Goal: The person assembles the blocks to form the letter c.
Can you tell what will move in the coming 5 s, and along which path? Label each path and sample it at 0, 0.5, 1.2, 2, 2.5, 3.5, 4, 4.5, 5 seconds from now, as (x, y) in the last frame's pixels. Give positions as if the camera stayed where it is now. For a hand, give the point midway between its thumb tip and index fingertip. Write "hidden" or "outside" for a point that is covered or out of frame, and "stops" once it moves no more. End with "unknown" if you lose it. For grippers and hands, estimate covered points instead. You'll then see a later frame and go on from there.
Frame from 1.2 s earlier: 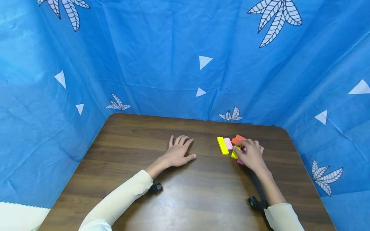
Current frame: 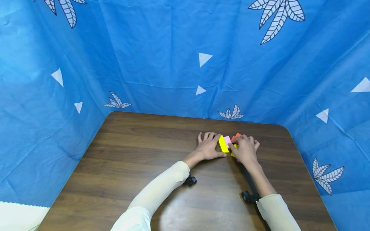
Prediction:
long yellow block: (223, 144) (219, 144) (209, 144) (196, 147) (183, 147) (168, 147) (164, 148) stops
pale pink block: (228, 141) (228, 141) (226, 142) (221, 141) (218, 139) (206, 139) (201, 139) (196, 138) (191, 137)
left hand: (224, 145) (221, 145) (210, 145) (198, 148) (184, 148) (169, 149) (165, 150) stops
right hand: (232, 145) (230, 146) (230, 145) (224, 141) (220, 139) (208, 140) (203, 139) (198, 138) (193, 137)

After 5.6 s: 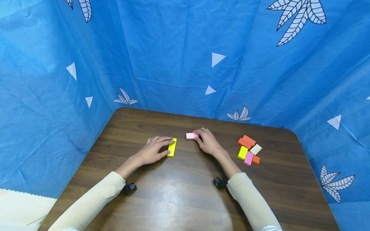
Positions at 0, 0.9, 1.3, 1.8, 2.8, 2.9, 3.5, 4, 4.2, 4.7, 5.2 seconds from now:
pale pink block: (192, 136) (184, 135) stops
right hand: (193, 136) (184, 134) (182, 133) (181, 133) (194, 131) (199, 132) (232, 137) (249, 145) stops

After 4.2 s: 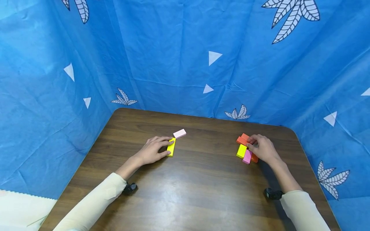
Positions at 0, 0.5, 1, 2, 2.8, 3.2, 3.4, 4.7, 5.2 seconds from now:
orange block: (242, 141) (242, 142) (243, 142) (242, 141) (236, 140) (232, 139) (230, 138) (215, 132) (207, 131)
right hand: (249, 145) (249, 145) (248, 145) (246, 143) (240, 142) (236, 141) (233, 140) (217, 132) (210, 131)

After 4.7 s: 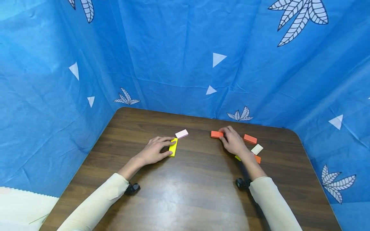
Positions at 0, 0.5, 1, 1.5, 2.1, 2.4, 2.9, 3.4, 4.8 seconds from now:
orange block: (217, 135) (209, 133) (202, 132) (198, 131) (194, 132) stops
right hand: (220, 135) (212, 133) (205, 132) (200, 131) (196, 132) (196, 132) (196, 131) (204, 131) (255, 140)

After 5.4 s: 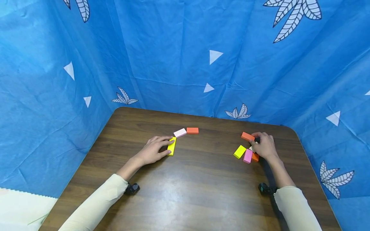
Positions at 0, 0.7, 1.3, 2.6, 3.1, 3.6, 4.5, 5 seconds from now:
orange block: (248, 137) (248, 136) (245, 136) (235, 135) (228, 135) (221, 135) (211, 132) (208, 132)
right hand: (253, 139) (254, 139) (250, 138) (240, 137) (233, 136) (225, 135) (215, 132) (212, 132)

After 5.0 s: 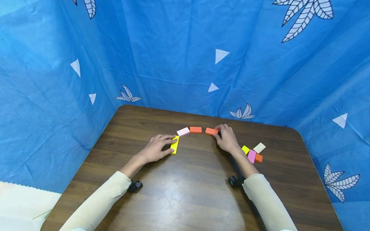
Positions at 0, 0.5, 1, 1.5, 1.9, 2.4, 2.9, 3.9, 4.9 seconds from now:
short yellow block: (245, 150) (245, 150) (245, 150) (245, 150) (245, 150) (245, 150) (249, 157) (245, 154) (233, 158)
right hand: (215, 132) (212, 133) (212, 133) (212, 134) (211, 133) (222, 137) (240, 151) (242, 154) (230, 159)

